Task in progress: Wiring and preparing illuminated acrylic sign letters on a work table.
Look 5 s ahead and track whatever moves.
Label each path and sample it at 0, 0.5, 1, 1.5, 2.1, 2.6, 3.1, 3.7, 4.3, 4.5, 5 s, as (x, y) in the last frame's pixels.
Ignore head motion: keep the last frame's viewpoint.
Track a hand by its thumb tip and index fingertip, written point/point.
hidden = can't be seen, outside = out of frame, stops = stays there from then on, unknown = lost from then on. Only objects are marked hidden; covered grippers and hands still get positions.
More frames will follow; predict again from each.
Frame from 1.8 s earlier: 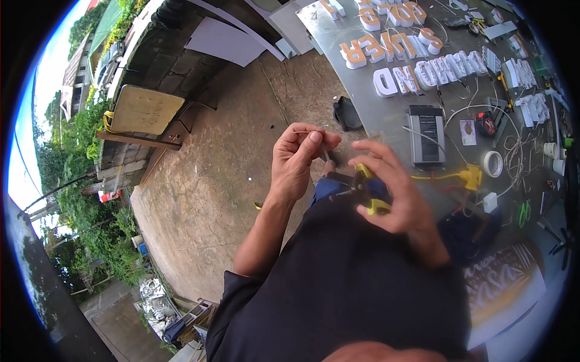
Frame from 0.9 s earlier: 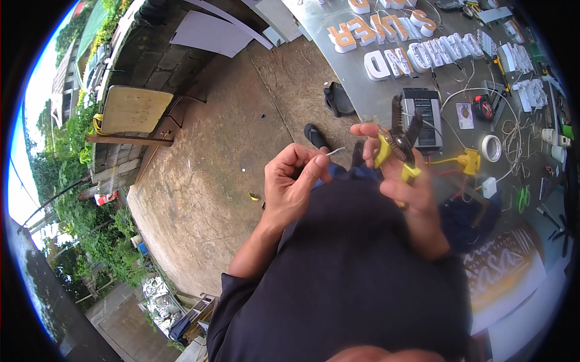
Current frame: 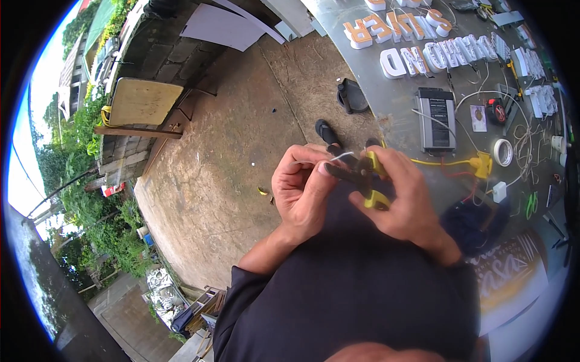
yellow-handled wire stripper: (363, 177) (361, 175) (358, 173) (358, 170) (355, 167) (357, 165) (357, 171) (352, 177) stops
white two-core wire: (333, 159) (333, 160) (330, 157) (334, 149) (326, 150) (327, 147) (328, 156) (319, 169) (319, 168) (322, 164) (318, 162)
left hand: (321, 164)/(324, 161) (323, 163)/(323, 162) (317, 156)/(319, 158) (328, 158)/(327, 152) (318, 152)/(319, 154) (321, 155)/(321, 152) (317, 162)/(323, 163) (310, 169)/(313, 171) (309, 171)/(314, 168) (312, 171)/(316, 169) (311, 164)/(316, 166)
right hand: (356, 198)/(368, 150) (357, 197)/(367, 149) (354, 197)/(363, 151) (354, 202)/(354, 175) (349, 192)/(357, 154) (353, 189)/(360, 153) (356, 191)/(359, 164) (355, 190)/(357, 157) (355, 193)/(356, 159) (356, 193)/(356, 159) (353, 186)/(354, 157)

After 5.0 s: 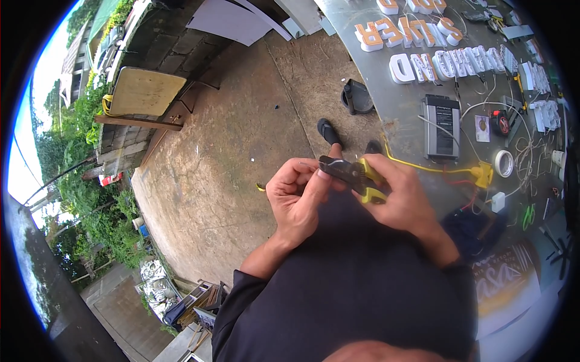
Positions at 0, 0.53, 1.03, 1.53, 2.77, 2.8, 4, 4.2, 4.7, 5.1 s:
yellow-handled wire stripper: (357, 176) (361, 187) (349, 221) (365, 197) (372, 187) (373, 187) (357, 191) stops
white two-core wire: (327, 165) (336, 168) (317, 216) (253, 203) (320, 155) (321, 154) (330, 178) stops
left hand: (321, 166)/(325, 169) (330, 173)/(335, 177) (325, 220)/(298, 228) (263, 212)/(249, 222) (305, 162)/(316, 154) (307, 163)/(316, 154) (318, 178)/(319, 171) (317, 180)/(318, 176) (318, 180)/(312, 184) (319, 178)/(312, 186)
right hand: (359, 190)/(362, 161) (361, 207)/(361, 192) (357, 240)/(352, 218) (362, 215)/(369, 203) (365, 209)/(371, 180) (365, 209)/(370, 179) (354, 214)/(358, 176) (353, 215)/(357, 178) (352, 212)/(363, 193) (353, 212)/(363, 193)

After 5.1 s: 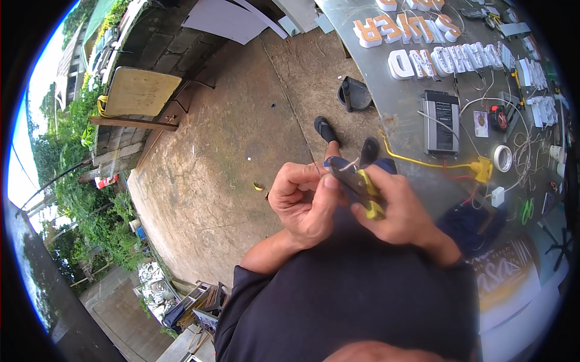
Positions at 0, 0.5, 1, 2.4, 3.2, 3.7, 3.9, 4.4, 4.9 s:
yellow-handled wire stripper: (360, 186) (363, 192) (351, 220) (355, 182) (426, 187) (434, 186) stops
white two-core wire: (332, 172) (336, 181) (314, 212) (265, 101) (392, 119) (394, 153) (382, 141) (364, 84) (389, 107)
left hand: (324, 173)/(317, 181) (330, 186)/(337, 184) (319, 223)/(301, 231) (303, 129)/(273, 135) (380, 118)/(386, 121) (391, 169)/(387, 167) (374, 154)/(371, 150) (361, 94)/(362, 85) (379, 118)/(379, 109)
right hand: (357, 208)/(367, 188) (365, 208)/(366, 192) (356, 236)/(362, 216) (360, 203)/(371, 175) (419, 190)/(444, 177) (430, 188)/(440, 197) (415, 170)/(410, 161) (401, 133)/(411, 112) (410, 135)/(415, 125)

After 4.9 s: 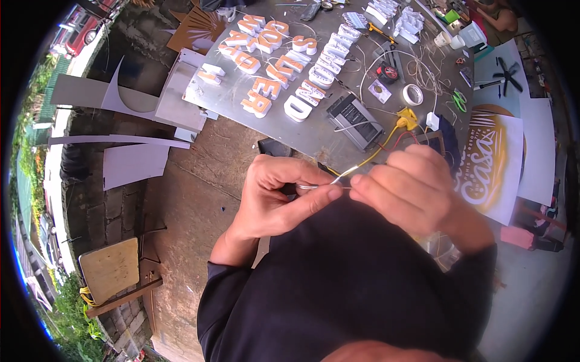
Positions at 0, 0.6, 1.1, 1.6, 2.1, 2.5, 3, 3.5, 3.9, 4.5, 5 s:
white two-core wire: (336, 181) (383, 175) (399, 172) (396, 164) (382, 155) (401, 167) (398, 166) (399, 155) (400, 158) (406, 173) (401, 164)
left hand: (336, 192)/(331, 187) (380, 187)/(373, 184) (387, 168)/(394, 159) (391, 178)/(388, 171) (386, 163)/(382, 156) (393, 176)/(394, 166) (394, 178)/(390, 171) (395, 164)/(394, 155) (401, 165)/(391, 168) (400, 183)/(401, 171) (387, 172)/(395, 160)
right hand: (358, 185)/(359, 182) (406, 187)/(409, 186) (416, 165)/(409, 187) (418, 172)/(418, 166) (425, 163)/(433, 134) (420, 172)/(421, 169) (420, 178)/(431, 169) (409, 160)/(405, 167) (422, 163)/(427, 141) (415, 175)/(424, 164) (430, 159)/(430, 155)

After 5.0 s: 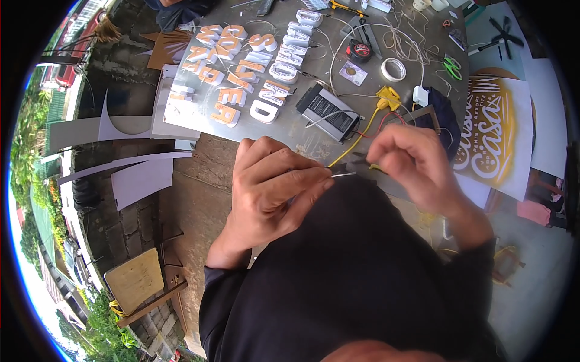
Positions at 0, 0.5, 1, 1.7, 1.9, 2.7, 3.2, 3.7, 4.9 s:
white two-core wire: (337, 176) (340, 184) (340, 191) (347, 171) (343, 171) (347, 187) (351, 166) (352, 197) (341, 188)
left hand: (322, 186)/(325, 173) (324, 191)/(331, 179) (332, 198)/(332, 186) (325, 175)/(335, 168) (326, 171)/(332, 166) (343, 204)/(342, 194) (330, 166)/(339, 165) (344, 205)/(344, 191) (342, 193)/(341, 180)
right hand: (369, 168)/(375, 160) (357, 187)/(357, 183) (378, 186)/(377, 163) (358, 164)/(361, 180) (377, 159)/(375, 170) (366, 181)/(365, 179) (362, 155)/(366, 183) (369, 187)/(359, 189) (362, 189)/(359, 179)

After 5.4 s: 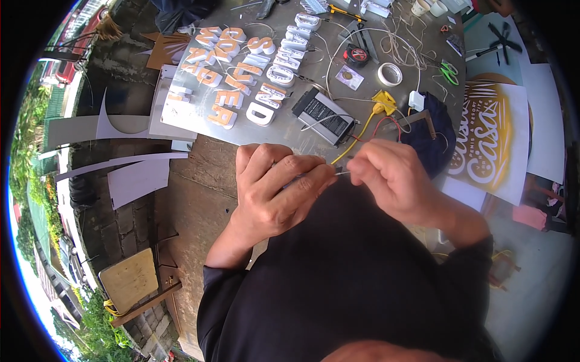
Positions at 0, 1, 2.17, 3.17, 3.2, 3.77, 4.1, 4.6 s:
white two-core wire: (339, 174) (300, 133) (305, 142) (313, 141) (312, 141) (319, 157) stops
left hand: (327, 179)/(327, 170) (310, 145)/(312, 149) (248, 124)/(307, 127) (318, 147)/(318, 146) (315, 148)/(315, 147) (321, 164)/(321, 159) (323, 163)/(322, 156) (319, 157)/(316, 152)
right hand: (348, 172)/(368, 174) (377, 138)/(381, 138) (327, 145)/(327, 143) (338, 146)/(344, 132) (340, 147)/(346, 129) (343, 161)/(335, 156) (337, 162)/(337, 151) (338, 151)/(337, 152)

